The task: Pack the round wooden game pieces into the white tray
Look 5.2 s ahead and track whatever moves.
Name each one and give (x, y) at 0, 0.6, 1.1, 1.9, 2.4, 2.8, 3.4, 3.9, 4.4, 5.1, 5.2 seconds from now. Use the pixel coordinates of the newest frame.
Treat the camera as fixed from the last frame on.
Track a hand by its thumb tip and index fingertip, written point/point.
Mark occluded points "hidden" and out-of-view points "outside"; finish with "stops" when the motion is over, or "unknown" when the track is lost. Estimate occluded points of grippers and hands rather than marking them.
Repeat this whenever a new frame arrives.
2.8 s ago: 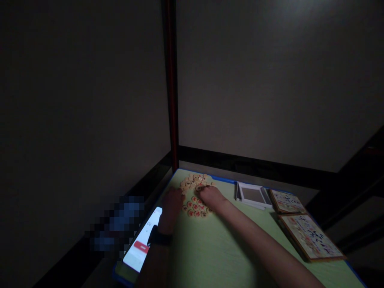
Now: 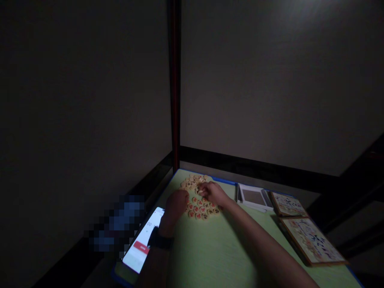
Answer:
left hand: (186, 197)/(187, 202) (196, 199)/(202, 196) (197, 201)/(202, 199) (202, 202)/(205, 196) (201, 200)/(205, 197) (202, 201)/(206, 195) (202, 200)/(206, 201) (201, 201)/(205, 200) (201, 200)/(204, 199) (177, 196)/(182, 194) (176, 195)/(181, 194)
right hand: (204, 194)/(198, 193) (205, 190)/(203, 190) (205, 195)/(201, 195) (222, 188)/(218, 186) (213, 191)/(210, 193) (208, 193)/(204, 195) (212, 192)/(207, 195) (213, 192)/(209, 191) (214, 192)/(209, 193) (200, 191)/(198, 188) (203, 191)/(201, 186)

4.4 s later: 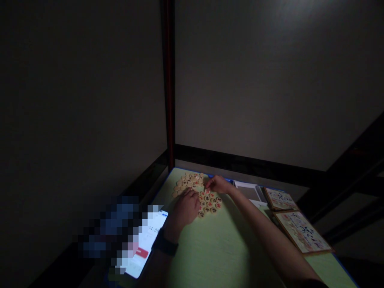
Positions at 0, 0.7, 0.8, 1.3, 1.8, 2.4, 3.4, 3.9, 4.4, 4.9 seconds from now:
left hand: (197, 198)/(201, 197) (173, 195)/(178, 193) (172, 195)/(177, 193) (175, 195)/(178, 190) (177, 198)/(180, 194) (174, 196)/(178, 193) unknown
right hand: (210, 190)/(205, 191) (196, 189)/(194, 186) (200, 189)/(197, 184) (192, 187)/(189, 185) (189, 188)/(183, 186) (189, 192)/(184, 193) (191, 188)/(186, 188) (184, 188)/(180, 189) (190, 189)/(184, 190) (180, 183)/(174, 182)

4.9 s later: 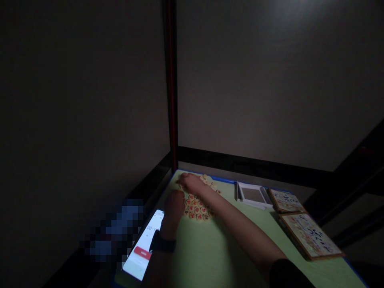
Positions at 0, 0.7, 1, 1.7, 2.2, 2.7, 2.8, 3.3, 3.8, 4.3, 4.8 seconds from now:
round wooden game piece: hidden (183, 177) (186, 185) (183, 188) (184, 189) hidden hidden hidden hidden hidden hidden
right hand: (184, 185)/(177, 185) (187, 184)/(182, 180) (190, 191)/(183, 189) (186, 192)/(182, 192) (186, 191)/(182, 190) (197, 176)/(195, 178) (204, 175)/(203, 177) (217, 188)/(211, 186) (214, 188)/(210, 188) stops

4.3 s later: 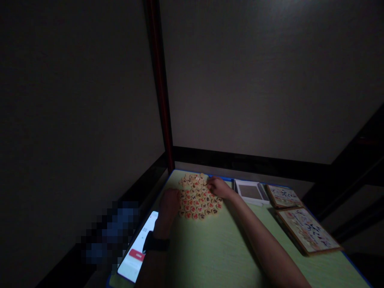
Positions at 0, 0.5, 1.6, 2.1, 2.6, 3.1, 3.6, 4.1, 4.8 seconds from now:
round wooden game piece: hidden hidden hidden hidden hidden (201, 178) (213, 180) hidden hidden
right hand: (209, 186)/(208, 189) (210, 187)/(208, 190) (218, 186)/(213, 188) (208, 183)/(200, 182) (206, 183)/(197, 184) (204, 184)/(200, 185) (216, 181)/(212, 181) (205, 183)/(202, 185) (210, 183)/(206, 185)

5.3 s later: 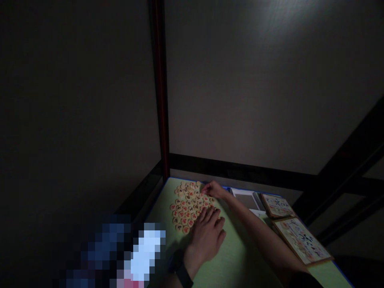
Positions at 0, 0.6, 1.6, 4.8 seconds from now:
right hand: (204, 192)/(202, 194) (196, 193)/(191, 191) (194, 196)/(190, 196) (174, 195)/(168, 198)

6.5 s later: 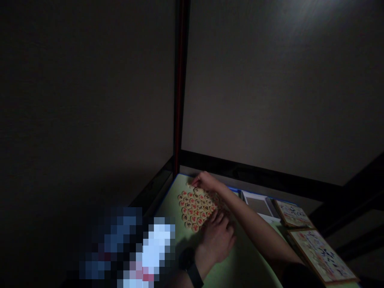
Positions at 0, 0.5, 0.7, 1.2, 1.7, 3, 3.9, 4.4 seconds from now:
round wooden game piece: hidden hidden (207, 181) (214, 190) hidden hidden hidden hidden
left hand: (237, 237)/(232, 228) (237, 237)/(233, 227) (238, 237)/(235, 226) (237, 236)/(235, 225) (237, 237)/(231, 229) (237, 236)/(232, 229) (237, 236)/(234, 228) (228, 225)/(232, 224)
right hand: (198, 186)/(190, 187) (199, 189)/(192, 188) (211, 184)/(205, 183) (215, 193)/(213, 190) (196, 190)/(193, 189) (203, 184)/(198, 186) (202, 195)/(198, 192) (202, 189)/(198, 192)

